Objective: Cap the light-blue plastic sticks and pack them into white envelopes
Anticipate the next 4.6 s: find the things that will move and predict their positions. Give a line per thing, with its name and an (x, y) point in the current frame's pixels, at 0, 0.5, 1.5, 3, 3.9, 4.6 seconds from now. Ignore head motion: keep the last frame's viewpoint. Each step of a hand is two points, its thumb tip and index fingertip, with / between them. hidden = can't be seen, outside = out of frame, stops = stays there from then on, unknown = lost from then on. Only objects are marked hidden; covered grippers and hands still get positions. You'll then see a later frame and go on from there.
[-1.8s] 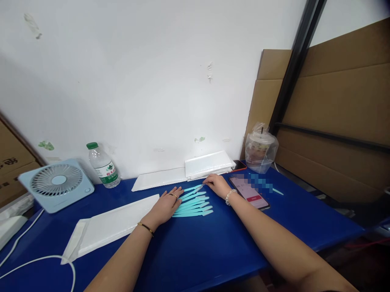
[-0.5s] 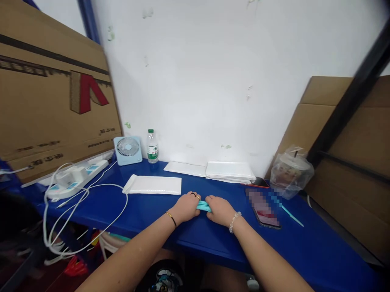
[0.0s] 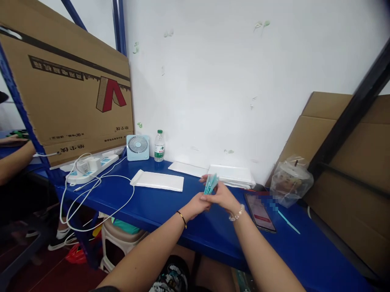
bunch of light-blue plastic sticks: (210, 186) (226, 186) (229, 186) hidden hidden hidden
white padded envelope: (158, 181) (157, 182) (184, 196) (202, 178) (231, 165) (232, 168)
left hand: (216, 200)/(215, 204) (186, 196)/(181, 182) (184, 210)/(188, 182) (205, 194)/(202, 174) (180, 167)/(182, 168) (179, 168)/(180, 171)
right hand: (205, 198)/(205, 185) (218, 180)/(218, 184) (227, 178)/(223, 185) (206, 160)/(207, 162) (247, 162)/(250, 169) (195, 172)/(195, 171)

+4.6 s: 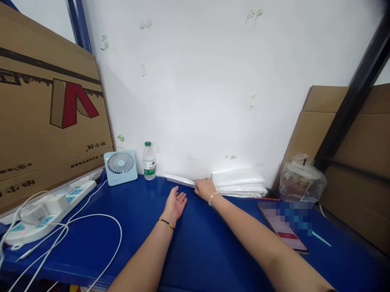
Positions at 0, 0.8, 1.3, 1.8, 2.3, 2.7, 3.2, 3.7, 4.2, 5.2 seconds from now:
white padded envelope: (184, 181) (212, 188) (214, 187) (217, 179) (195, 177) (177, 188) (177, 194) (188, 185) stops
bunch of light-blue plastic sticks: hidden hidden hidden hidden (232, 200) (220, 216) stops
left hand: (178, 186)/(179, 189) (216, 215)/(216, 198) (208, 191)/(215, 180) (222, 184)/(223, 178) (183, 182)/(194, 167) (160, 194)/(170, 177) (166, 202)/(172, 189) (193, 191)/(191, 181) (208, 203)/(206, 203) (206, 198)/(207, 201)
right hand: (198, 187)/(197, 186) (207, 208)/(201, 203) (230, 190)/(224, 186) (227, 191)/(224, 191) (233, 187)/(234, 195) (227, 193)/(229, 202) (216, 213)/(214, 201) (223, 201)/(220, 199) (219, 203)/(217, 199) (224, 200)/(224, 202)

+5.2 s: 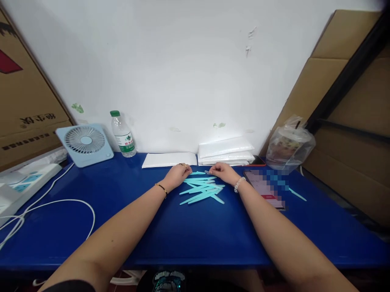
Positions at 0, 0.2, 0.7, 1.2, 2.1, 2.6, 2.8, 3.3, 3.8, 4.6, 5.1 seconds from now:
left hand: (190, 172)/(191, 174) (192, 172)/(192, 171) (193, 176)/(190, 177) (194, 178)/(191, 175) (191, 176)/(188, 174) (195, 178)/(191, 180) (191, 174)/(188, 174) (199, 182)/(195, 182) (195, 180)/(192, 175) (195, 180)/(192, 175) (197, 179)/(193, 181)
right hand: (209, 171)/(210, 173) (212, 172)/(212, 172) (212, 177)/(213, 177) (209, 181)/(211, 180) (213, 178)/(215, 177) (212, 181)/(216, 181) (214, 176)/(215, 174) (211, 181)/(214, 180) (210, 186)/(213, 184) (213, 189)/(213, 185) (210, 179)/(213, 179)

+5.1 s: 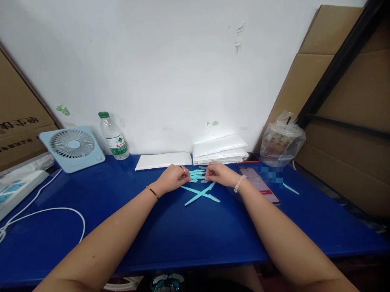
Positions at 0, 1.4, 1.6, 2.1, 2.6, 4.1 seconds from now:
light-blue plastic stick: hidden hidden hidden (192, 167) (188, 170) (191, 195)
left hand: (192, 179)/(188, 181) (192, 180)/(190, 176) (199, 197)/(197, 191) (184, 168)/(182, 175) (181, 171)/(181, 176) (183, 181)/(183, 180)
right hand: (206, 179)/(208, 178) (209, 187)/(210, 181) (213, 200)/(213, 196) (217, 163)/(214, 161) (209, 167)/(207, 169) (206, 182)/(207, 182)

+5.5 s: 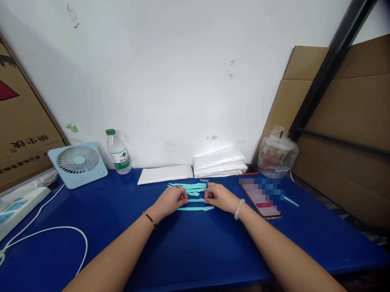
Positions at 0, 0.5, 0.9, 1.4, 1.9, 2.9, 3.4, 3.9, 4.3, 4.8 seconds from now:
left hand: (188, 201)/(186, 203) (181, 192)/(181, 190) (181, 189)/(181, 192) (182, 188)/(182, 192) (182, 187)/(182, 191) (185, 190)/(184, 193) (192, 194)/(189, 196) (184, 193)/(187, 188) (185, 193)/(184, 195) (186, 191)/(185, 192)
right hand: (206, 202)/(207, 203) (218, 193)/(217, 192) (216, 199)/(215, 199) (214, 190)/(213, 191) (214, 191)/(213, 190) (208, 192)/(207, 194) (202, 197)/(202, 198) (219, 190)/(218, 188) (209, 190)/(209, 191) (206, 187)/(204, 184)

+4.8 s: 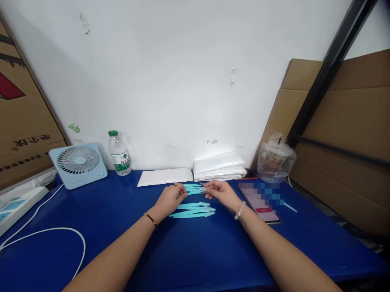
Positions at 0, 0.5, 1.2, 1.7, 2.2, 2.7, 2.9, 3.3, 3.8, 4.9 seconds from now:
light-blue plastic stick: hidden hidden hidden (191, 192) (194, 192) (193, 188) (194, 188) (194, 188) (195, 191) (197, 200)
clear plastic cap: hidden hidden hidden hidden (211, 193) (213, 181) (213, 182) (211, 183) (206, 187) (211, 200)
left hand: (186, 193)/(185, 195) (188, 194)/(187, 196) (191, 199)/(189, 202) (184, 194)/(185, 191) (182, 192)/(181, 194) stops
right hand: (206, 190)/(204, 187) (202, 193)/(201, 191) (210, 192)/(207, 188) (209, 191)/(208, 192) (212, 193)/(212, 193) (213, 183)/(214, 182) (214, 179)/(213, 183) (212, 181)/(210, 185) (208, 185)/(206, 188) (210, 189)/(208, 190)

